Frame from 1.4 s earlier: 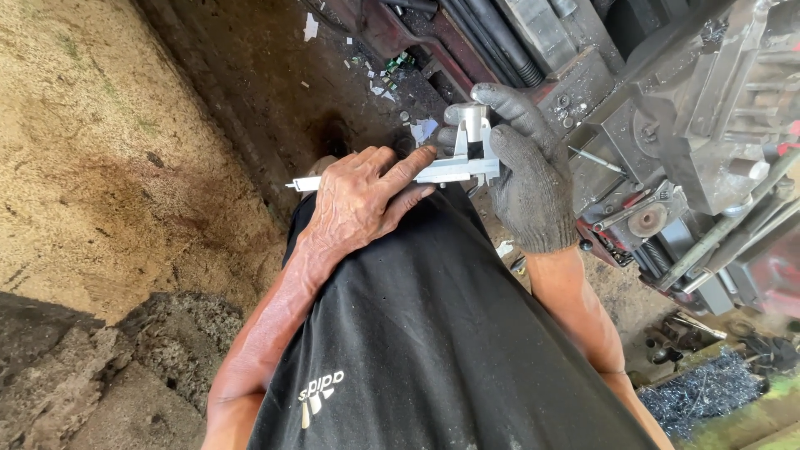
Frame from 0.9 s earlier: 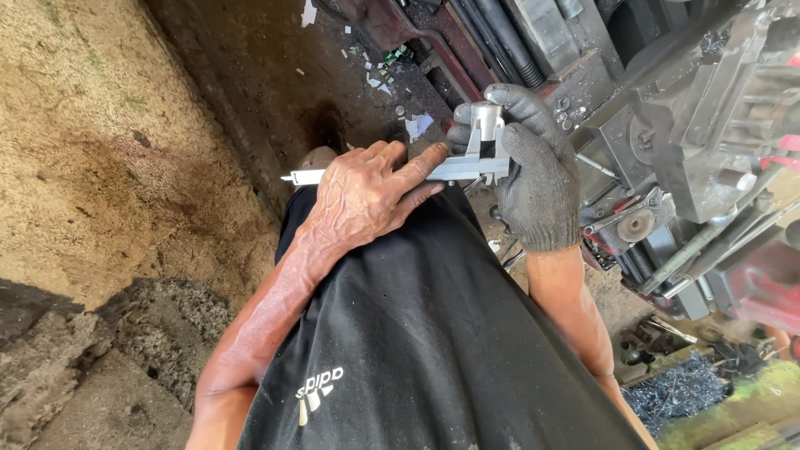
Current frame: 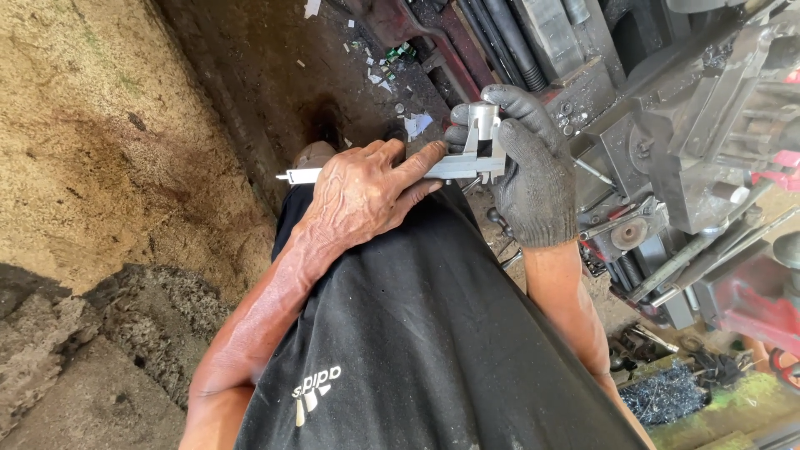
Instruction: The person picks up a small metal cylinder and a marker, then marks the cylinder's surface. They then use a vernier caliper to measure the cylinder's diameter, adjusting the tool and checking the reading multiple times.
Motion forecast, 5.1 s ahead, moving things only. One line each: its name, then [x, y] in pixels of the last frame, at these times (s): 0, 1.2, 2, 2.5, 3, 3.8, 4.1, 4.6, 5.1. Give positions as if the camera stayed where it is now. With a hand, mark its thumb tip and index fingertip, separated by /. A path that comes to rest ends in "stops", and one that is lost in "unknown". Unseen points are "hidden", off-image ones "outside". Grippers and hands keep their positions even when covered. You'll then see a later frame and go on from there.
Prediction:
steel vernier caliper: [419, 169] [409, 159] [414, 155] [412, 155] [411, 156] [420, 153] [429, 152] [471, 174] [544, 232]
small metal cylinder: [482, 120] [469, 101] [472, 99] [471, 101] [471, 103] [476, 105] [488, 109] [525, 154] [594, 235]
left hand: [437, 182]/[438, 145] [435, 168]/[428, 130] [434, 167]/[429, 128] [433, 167]/[429, 130] [433, 168]/[428, 130] [439, 167]/[437, 130] [443, 171]/[438, 124] [463, 131]/[456, 87] [586, 167]/[589, 153]
right hand: [500, 127]/[486, 93] [488, 105]/[473, 74] [490, 99]/[472, 72] [490, 103]/[471, 79] [487, 105]/[471, 80] [492, 102]/[476, 85] [503, 109]/[488, 91] [538, 157]/[530, 140] [602, 243]/[602, 226]

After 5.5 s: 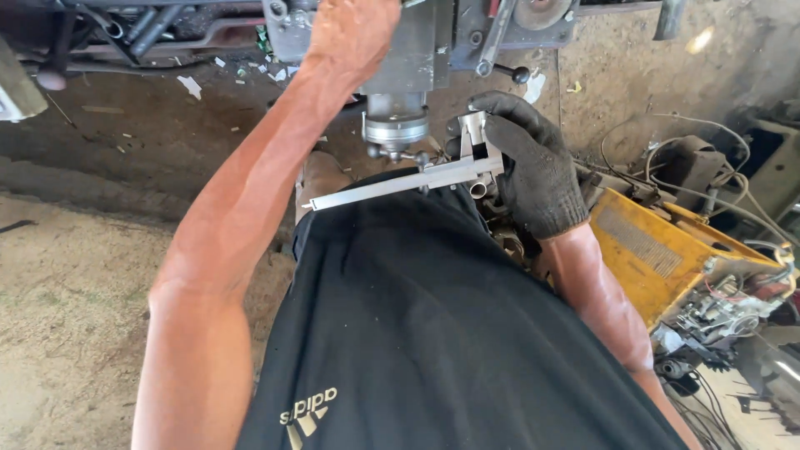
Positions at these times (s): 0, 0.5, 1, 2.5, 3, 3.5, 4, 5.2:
steel vernier caliper: [415, 181] [466, 152] [484, 145] [493, 142] [470, 152] [438, 161] [428, 154] [475, 144]
small metal cylinder: [474, 127] [487, 103] hidden hidden hidden [473, 100] [464, 91] [455, 104]
silver pen-shaped marker: [411, 4] [447, 87] [499, 70] [502, 78] [489, 70] [439, 34] [387, 160] [464, 88]
left hand: [362, 27]/[381, 2] [461, 92]/[462, 94] [490, 83]/[476, 105] [496, 90]/[491, 99] [485, 73]/[496, 78] [447, 46]/[448, 59] [403, 160]/[415, 148] [459, 86]/[461, 84]
right hand: [483, 126]/[471, 106] [496, 99]/[483, 78] [485, 93]/[473, 74] [487, 93]/[477, 88] [481, 96]/[465, 86] [481, 95]/[467, 75] [477, 88]/[462, 67] [457, 98]/[446, 96]

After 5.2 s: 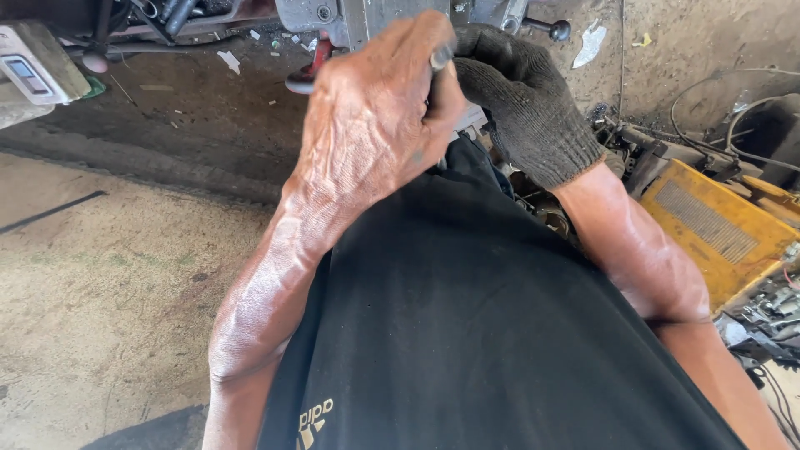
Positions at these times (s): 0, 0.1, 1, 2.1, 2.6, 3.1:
steel vernier caliper: [468, 120] [424, 142] [343, 189] [237, 201] [236, 200] [257, 189]
small metal cylinder: [444, 75] [443, 77] [406, 66] [289, 96] [285, 110] [286, 129]
silver pen-shaped marker: [441, 58] [381, 54] [314, 165] [203, 190] [205, 180] [232, 169]
left hand: [437, 55]/[438, 53] [393, 31]/[415, 7] [366, 188]/[343, 157] [254, 203]/[226, 184] [258, 199]/[225, 182] [280, 191]/[255, 171]
right hand: [446, 68]/[434, 66] [446, 73]/[433, 59] [421, 89]/[403, 38] [299, 119]/[278, 67] [308, 140]/[269, 88] [298, 138]/[281, 97]

